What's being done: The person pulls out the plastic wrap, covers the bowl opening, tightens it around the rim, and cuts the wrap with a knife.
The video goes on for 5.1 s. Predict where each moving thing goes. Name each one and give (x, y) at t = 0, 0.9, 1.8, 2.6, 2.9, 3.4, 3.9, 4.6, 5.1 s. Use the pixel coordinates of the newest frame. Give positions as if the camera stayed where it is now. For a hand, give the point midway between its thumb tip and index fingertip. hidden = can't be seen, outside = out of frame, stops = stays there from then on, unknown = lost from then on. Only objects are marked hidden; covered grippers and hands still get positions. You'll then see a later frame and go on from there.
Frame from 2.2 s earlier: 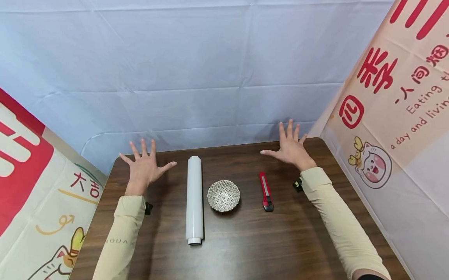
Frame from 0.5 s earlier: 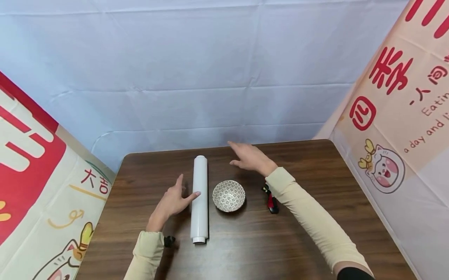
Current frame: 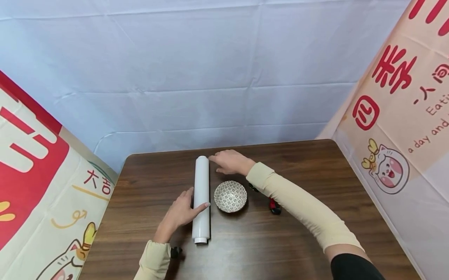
white roll of plastic wrap: (201, 199) (204, 194) (205, 188) (216, 177) (222, 174) stops
left hand: (205, 194) (208, 206) (196, 205) (195, 185) (199, 179) (204, 173) (208, 173) stops
right hand: (218, 165) (216, 163) (225, 168) (246, 167) (255, 166) (255, 170) (254, 168) (260, 171) (260, 166)

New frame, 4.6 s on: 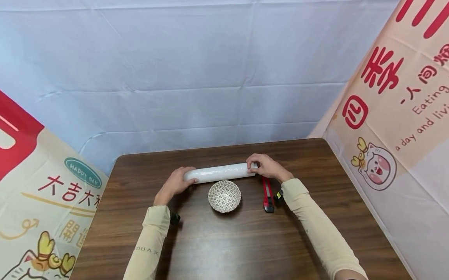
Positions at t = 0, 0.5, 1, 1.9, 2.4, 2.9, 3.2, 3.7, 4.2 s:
left hand: (202, 174) (202, 175) (201, 175) (204, 174) (217, 171) (213, 167) (204, 174) (199, 166) (200, 169)
right hand: (253, 170) (254, 166) (254, 170) (247, 164) (247, 154) (248, 150) stops

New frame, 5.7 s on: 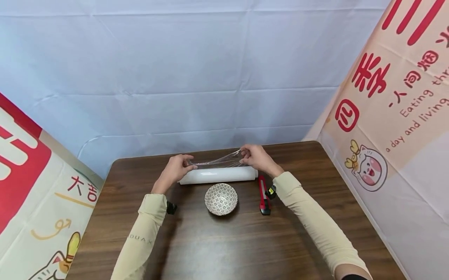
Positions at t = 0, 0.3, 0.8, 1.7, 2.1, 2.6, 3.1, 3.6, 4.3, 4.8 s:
white roll of plastic wrap: (217, 175) (217, 176) (218, 177) (217, 157) (218, 163) (218, 163) (216, 155) (216, 162) stops
left hand: (201, 163) (195, 164) (197, 165) (194, 130) (193, 126) (189, 112) (180, 84) (176, 93) (171, 101) (179, 121)
right hand: (244, 157) (246, 159) (246, 160) (248, 126) (249, 124) (248, 110) (250, 82) (248, 86) (248, 82) (255, 103)

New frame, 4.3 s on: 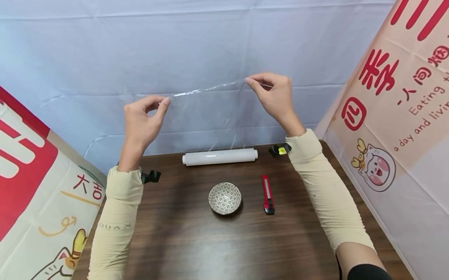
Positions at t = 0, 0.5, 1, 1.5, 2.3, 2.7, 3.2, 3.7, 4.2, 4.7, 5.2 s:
left hand: (175, 100) (182, 120) (181, 106) (184, 130) (186, 174) (187, 190) (191, 208) (191, 214) (193, 224) (197, 237) (202, 242)
right hand: (251, 80) (258, 101) (258, 89) (262, 115) (263, 164) (263, 185) (263, 201) (264, 209) (265, 217) (264, 229) (260, 235)

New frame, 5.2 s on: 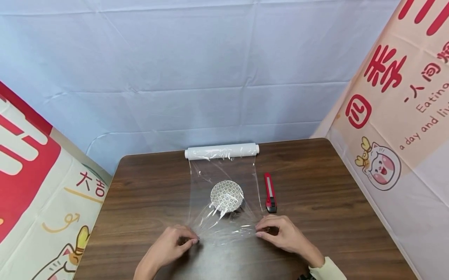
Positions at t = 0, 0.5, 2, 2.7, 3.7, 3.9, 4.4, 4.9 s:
left hand: (204, 240) (205, 239) (214, 198) (217, 198) (214, 195) stops
right hand: (262, 233) (259, 232) (250, 193) (245, 191) unknown

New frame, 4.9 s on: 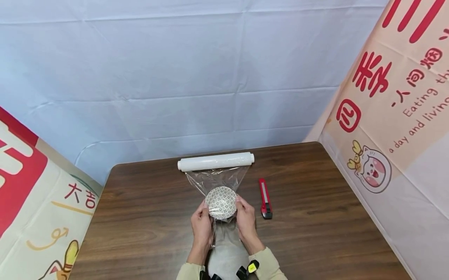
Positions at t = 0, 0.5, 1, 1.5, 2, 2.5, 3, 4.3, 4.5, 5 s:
left hand: (212, 200) (213, 208) (217, 225) (209, 230) (199, 211) (205, 215) (206, 220) (203, 200) (209, 196) (212, 195)
right hand: (241, 196) (245, 201) (248, 225) (252, 220) (255, 212) (253, 208) (251, 211) (247, 195) (242, 195) (239, 194)

